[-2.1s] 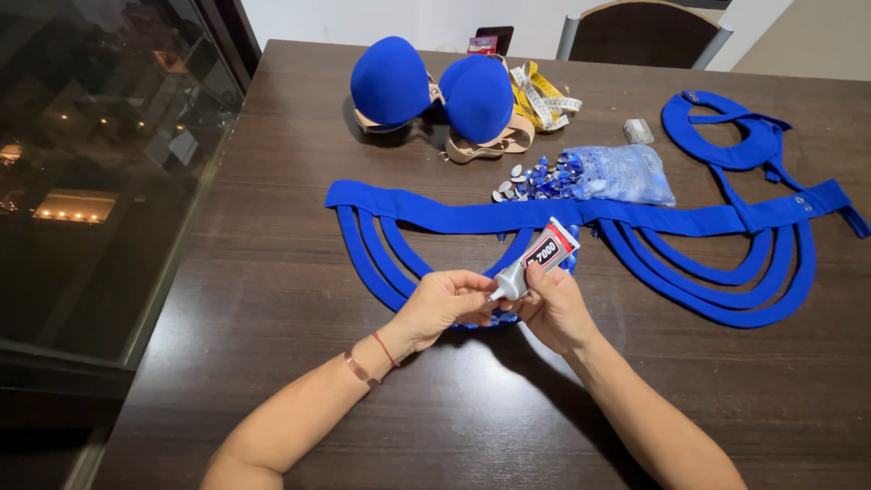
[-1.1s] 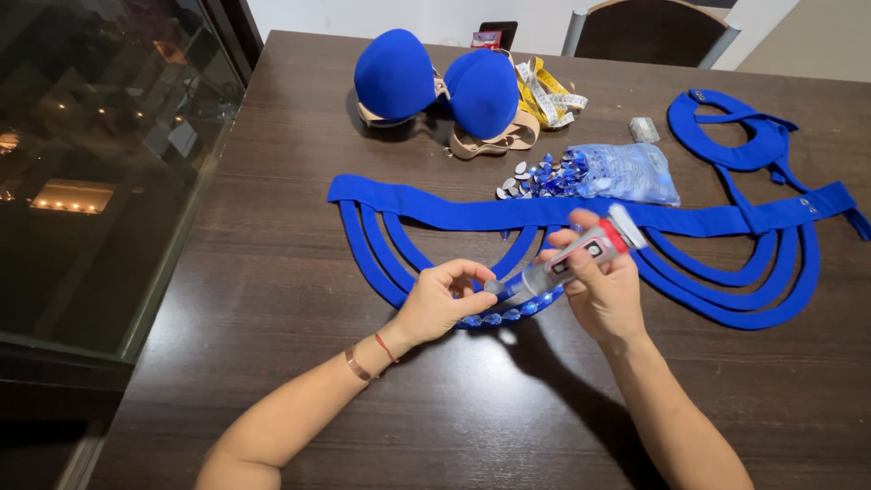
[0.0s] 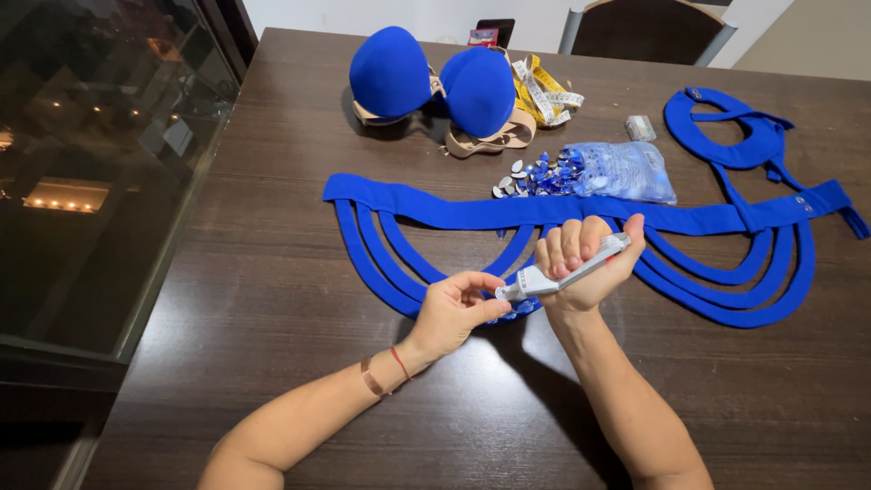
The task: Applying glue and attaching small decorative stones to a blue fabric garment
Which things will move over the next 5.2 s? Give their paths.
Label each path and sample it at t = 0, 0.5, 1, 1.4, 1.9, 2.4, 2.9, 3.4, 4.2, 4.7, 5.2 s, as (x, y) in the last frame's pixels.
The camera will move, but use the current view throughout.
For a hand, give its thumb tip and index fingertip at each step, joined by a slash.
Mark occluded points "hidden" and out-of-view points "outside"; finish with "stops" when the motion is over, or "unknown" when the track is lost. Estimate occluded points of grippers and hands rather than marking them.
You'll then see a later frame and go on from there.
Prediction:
B-7000 glue tube: (563, 271) (566, 270) (566, 272) (571, 269) (576, 271) (575, 274) (571, 270) (556, 275) (596, 307) (610, 320) (610, 320)
blue oval rhinestone: (499, 294) (502, 294) (500, 291) (501, 290) (502, 289) (502, 293) (502, 293) (495, 288) (426, 305) (426, 312) (424, 314)
left hand: (510, 306)/(502, 284) (509, 308)/(502, 286) (508, 304)/(499, 281) (506, 303)/(497, 281) (506, 303)/(498, 279) (510, 304)/(501, 281) (510, 304)/(503, 280) (498, 302)/(490, 280) (427, 311)/(435, 300) (426, 320)/(437, 310) (424, 322)/(431, 311)
right hand: (642, 223)/(588, 260) (645, 222)/(593, 259) (643, 220)/(592, 261) (649, 220)/(597, 259) (657, 223)/(601, 261) (656, 228)/(598, 264) (657, 216)/(598, 242) (544, 244)/(538, 240) (577, 325)/(591, 287) (582, 330)/(604, 261) (492, 375)/(488, 323)

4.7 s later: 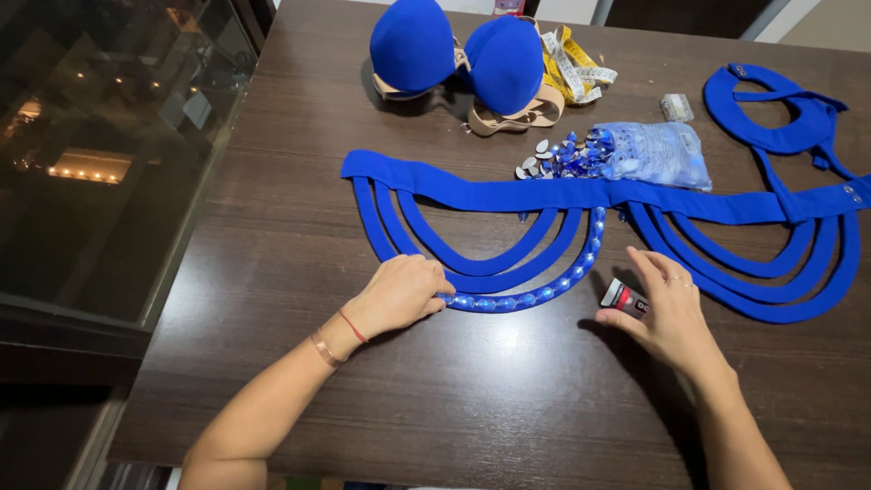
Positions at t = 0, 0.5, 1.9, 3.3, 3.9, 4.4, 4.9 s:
B-7000 glue tube: (629, 301) (629, 301) (629, 301) (629, 301) (629, 301) (637, 309) (654, 298)
left hand: (441, 303)/(453, 294) (439, 305)/(447, 294) (437, 302)/(437, 295) (444, 302)/(447, 296) (444, 299)/(445, 300) (511, 214)/(500, 217) (523, 155)/(531, 156)
right hand: (602, 320)/(630, 249) (507, 362)/(505, 310) (454, 412)/(448, 352) (454, 414)/(449, 356) (458, 417)/(450, 356) (642, 344)/(652, 299) (668, 321)/(672, 330)

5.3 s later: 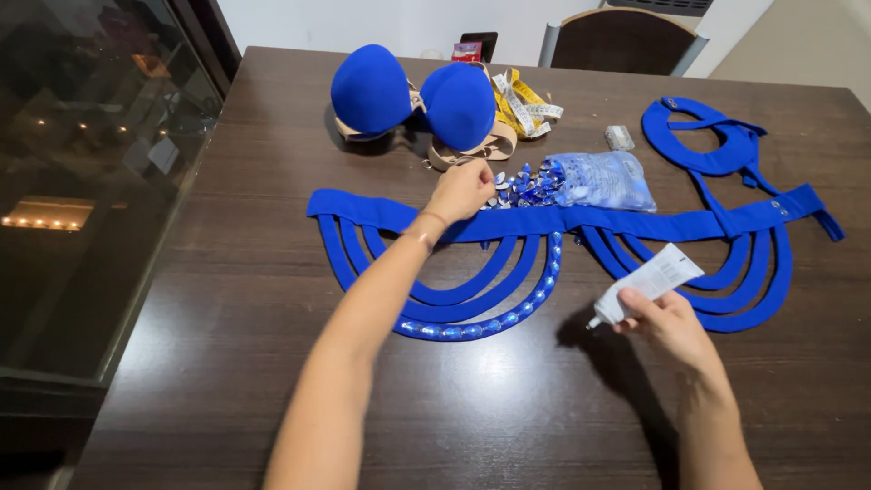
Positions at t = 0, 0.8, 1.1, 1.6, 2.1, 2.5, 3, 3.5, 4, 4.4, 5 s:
B-7000 glue tube: (646, 284) (523, 274) (526, 279) (552, 280) (561, 284) (548, 311) (542, 316) (542, 317) (547, 315) stops
left hand: (488, 187)/(492, 187) (478, 305)/(478, 279) (485, 308)/(486, 290) (476, 312)/(474, 289) stops
right hand: (620, 295)/(616, 300) (506, 268)/(497, 257) (507, 272)/(509, 256) (525, 274)/(530, 255) (535, 277)/(538, 264) (514, 305)/(528, 293) (504, 308)/(519, 300) (506, 307)/(521, 301) (509, 301)/(526, 297) stops

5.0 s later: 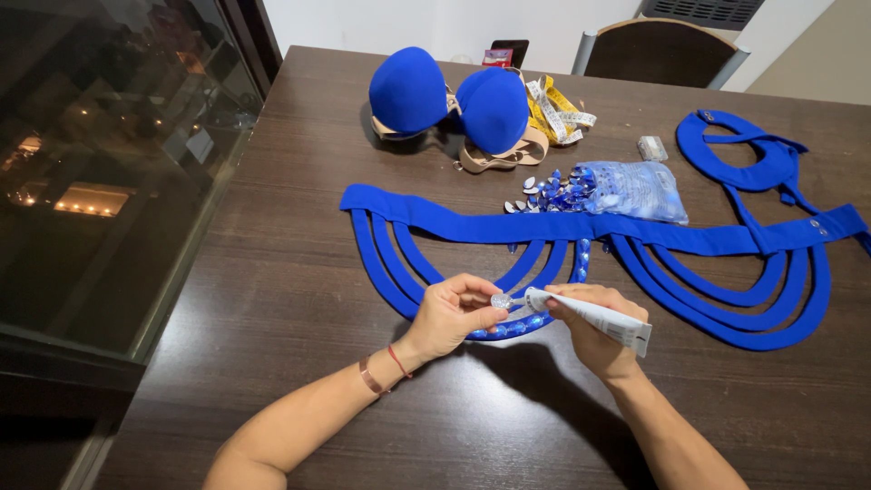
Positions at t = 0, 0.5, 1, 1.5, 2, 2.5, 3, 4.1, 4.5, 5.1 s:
B-7000 glue tube: (588, 316) (597, 282) (602, 297) (624, 333) (613, 328) stops
blue oval rhinestone: (499, 301) (502, 300) (461, 287) (420, 305) (417, 311) stops
left hand: (505, 315)/(498, 293) (506, 315)/(499, 293) (466, 298)/(462, 282) (411, 309)/(419, 301) (409, 314)/(415, 310) (415, 319)/(418, 314) (414, 319)/(417, 316) (409, 315)/(421, 305) (416, 313)/(419, 317) (400, 309)/(417, 305)
right hand: (541, 300)/(557, 300) (560, 282)/(570, 285) (602, 311)/(591, 291) (633, 341)/(637, 313) (659, 325)/(692, 292) (658, 325)/(692, 287) (551, 361)/(555, 313) (432, 414)/(432, 358) (446, 431)/(440, 379) (446, 431)/(441, 380)

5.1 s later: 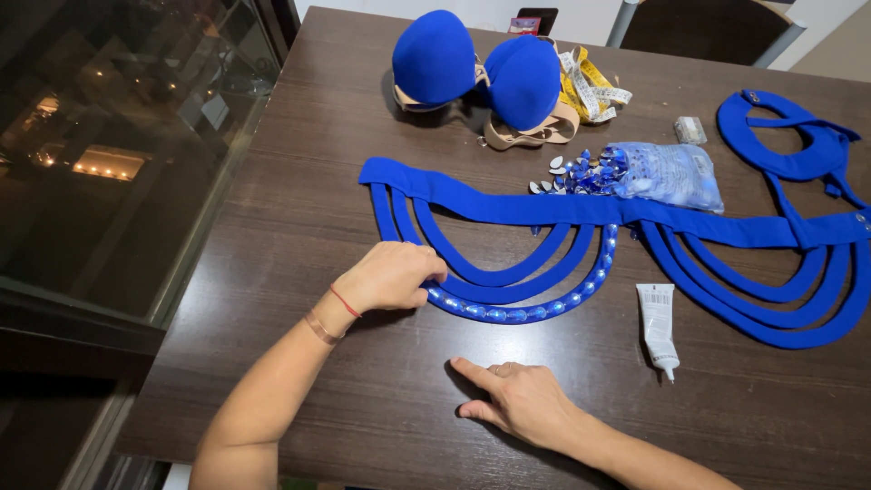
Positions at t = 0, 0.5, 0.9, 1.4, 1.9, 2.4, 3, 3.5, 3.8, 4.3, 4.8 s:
B-7000 glue tube: (657, 328) (657, 328) (657, 328) (657, 328) (663, 321) (701, 311) (730, 295) (682, 300) (649, 307) (622, 280) (638, 249)
blue oval rhinestone: hidden hidden hidden hidden hidden hidden (544, 164) (526, 272) (514, 341) (546, 294) (545, 266)
left hand: (418, 287)/(435, 284) (434, 300)/(438, 295) (435, 301)/(437, 298) (432, 302)/(440, 289) (490, 217)/(487, 218) (549, 181)/(545, 174) (544, 162)/(553, 150) (478, 280)/(482, 269) (507, 340)/(512, 329) (546, 296)/(549, 279) (550, 284)/(548, 257)
right hand: (460, 412)/(457, 361) (460, 414)/(456, 362) (461, 414)/(456, 362) (566, 354)/(577, 302) (637, 329)/(672, 293) (677, 308)/(663, 297) (723, 295)/(690, 272) (677, 287)/(655, 283) (628, 303)/(613, 299) (596, 273)/(578, 274) (604, 242)/(579, 240)

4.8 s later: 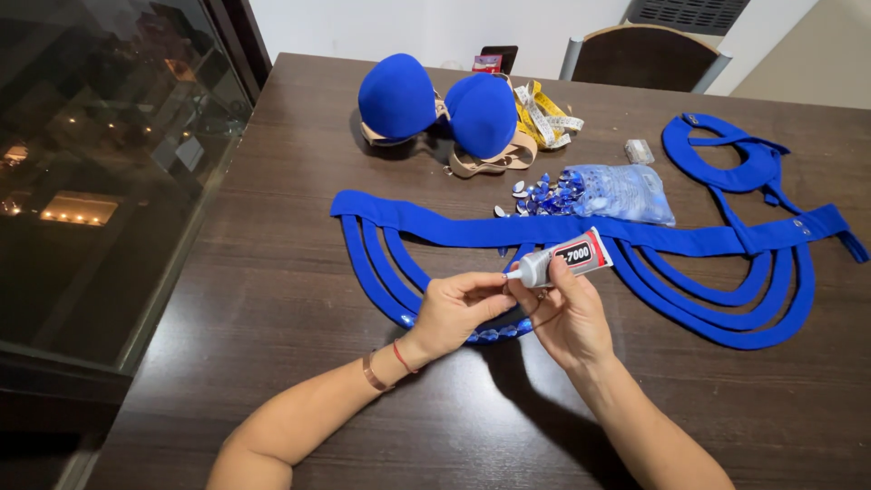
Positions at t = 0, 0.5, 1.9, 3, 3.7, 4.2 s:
B-7000 glue tube: (562, 260) (586, 267) (582, 310) (588, 310) (592, 310) (600, 271)
right hand: (558, 258)/(536, 258) (559, 271)/(565, 259) (529, 299)/(557, 296) (531, 295)/(553, 302) (537, 296)/(552, 305) (561, 266)/(573, 260)

